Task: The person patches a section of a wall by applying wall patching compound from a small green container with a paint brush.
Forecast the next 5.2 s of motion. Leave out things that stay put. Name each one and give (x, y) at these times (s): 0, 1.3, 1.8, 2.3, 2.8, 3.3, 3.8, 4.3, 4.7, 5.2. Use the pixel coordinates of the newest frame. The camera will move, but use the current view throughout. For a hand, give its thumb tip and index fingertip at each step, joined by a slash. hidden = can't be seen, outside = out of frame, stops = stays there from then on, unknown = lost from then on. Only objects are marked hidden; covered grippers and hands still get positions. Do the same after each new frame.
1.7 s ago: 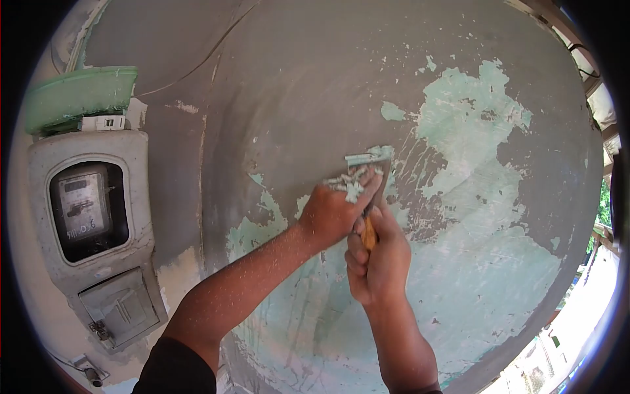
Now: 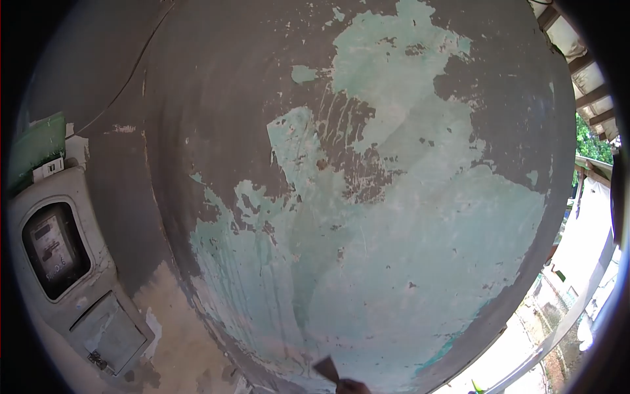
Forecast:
metal putty knife with yellow handle: hidden (355, 272) (378, 261) (389, 227) (375, 240) (333, 290) (312, 260) (306, 246) (293, 234) (282, 215)

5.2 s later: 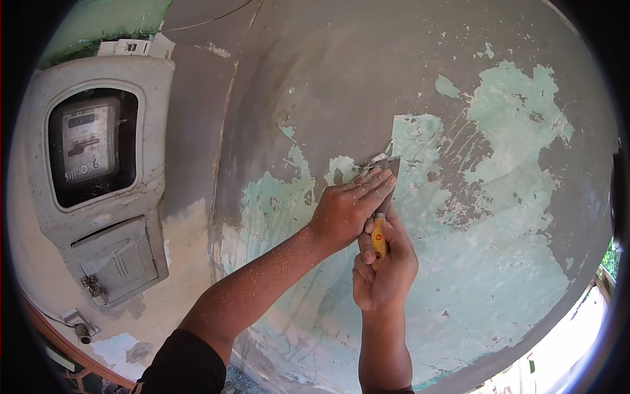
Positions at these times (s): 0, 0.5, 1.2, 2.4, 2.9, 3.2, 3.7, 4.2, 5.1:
metal putty knife with yellow handle: (382, 209) (378, 207) (372, 199) (373, 135) (349, 274) (353, 275) (360, 264) (359, 264) (340, 236)
left hand: (380, 209)/(392, 180) (376, 200)/(388, 173) (371, 195)/(384, 166) (364, 134)/(378, 102) (347, 266)/(362, 244) (354, 263)/(369, 244) (361, 256)/(376, 236) (362, 255)/(375, 236) (343, 231)/(353, 209)
right hand: (387, 229)/(376, 200) (384, 221)/(371, 192) (380, 213)/(362, 192) (381, 145)/(364, 131) (354, 282)/(348, 259) (356, 284)/(354, 261) (361, 276)/(360, 252) (360, 276)/(361, 253) (341, 248)/(341, 225)

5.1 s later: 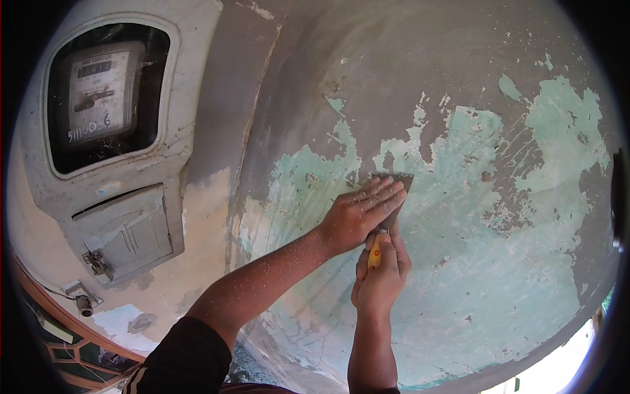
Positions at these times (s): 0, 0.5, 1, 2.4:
metal putty knife with yellow handle: (384, 226) (374, 227) (385, 187) (402, 206)
left hand: (388, 221)/(402, 197) (378, 215)/(392, 193) (382, 183)/(400, 158) (401, 193)/(425, 170)
right hand: (386, 240)/(386, 214) (378, 237)/(374, 213) (387, 205)/(380, 180) (407, 217)/(401, 186)

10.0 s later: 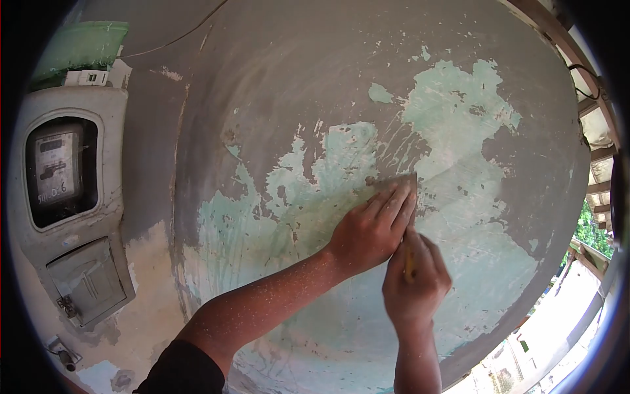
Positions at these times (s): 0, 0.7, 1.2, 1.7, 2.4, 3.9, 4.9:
metal putty knife with yellow handle: (408, 225) (408, 214) (407, 180) (404, 182) (403, 168) (375, 129) (407, 139)
left hand: (399, 222)/(410, 197) (400, 211)/(410, 182) (403, 174)/(410, 149) (398, 175)/(405, 151) (394, 161)/(401, 139) (368, 134)/(373, 100) (397, 137)/(412, 112)
right hand: (404, 251)/(413, 228) (407, 232)/(410, 219) (406, 198)/(408, 186) (404, 197)/(405, 186) (399, 181)/(400, 172) (376, 139)/(376, 150) (403, 151)/(405, 140)

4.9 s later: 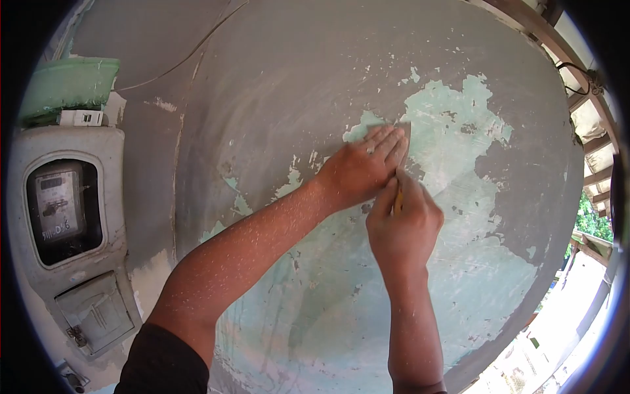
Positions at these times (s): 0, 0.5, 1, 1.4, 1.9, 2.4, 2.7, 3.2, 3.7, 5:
metal putty knife with yellow handle: (400, 167) (405, 159) (409, 141) (399, 115) (384, 170) (367, 164) (364, 156) (358, 146) (330, 192) (314, 368)
left hand: (390, 165)/(403, 139) (396, 155)/(404, 134) (397, 146)/(406, 122) (374, 132)/(381, 121) (380, 187)/(381, 153) (363, 177)/(366, 147) (362, 171)/(364, 142) (351, 155)/(351, 126) (330, 212)/(327, 182) outside/(250, 371)
right hand: (396, 182)/(398, 170) (400, 171)/(400, 173) (407, 163)/(407, 158) (404, 132)/(401, 141) (398, 200)/(395, 185) (378, 189)/(379, 186) (377, 181)/(379, 181) (368, 160)/(370, 165) (348, 220)/(350, 216) (318, 380)/(313, 382)

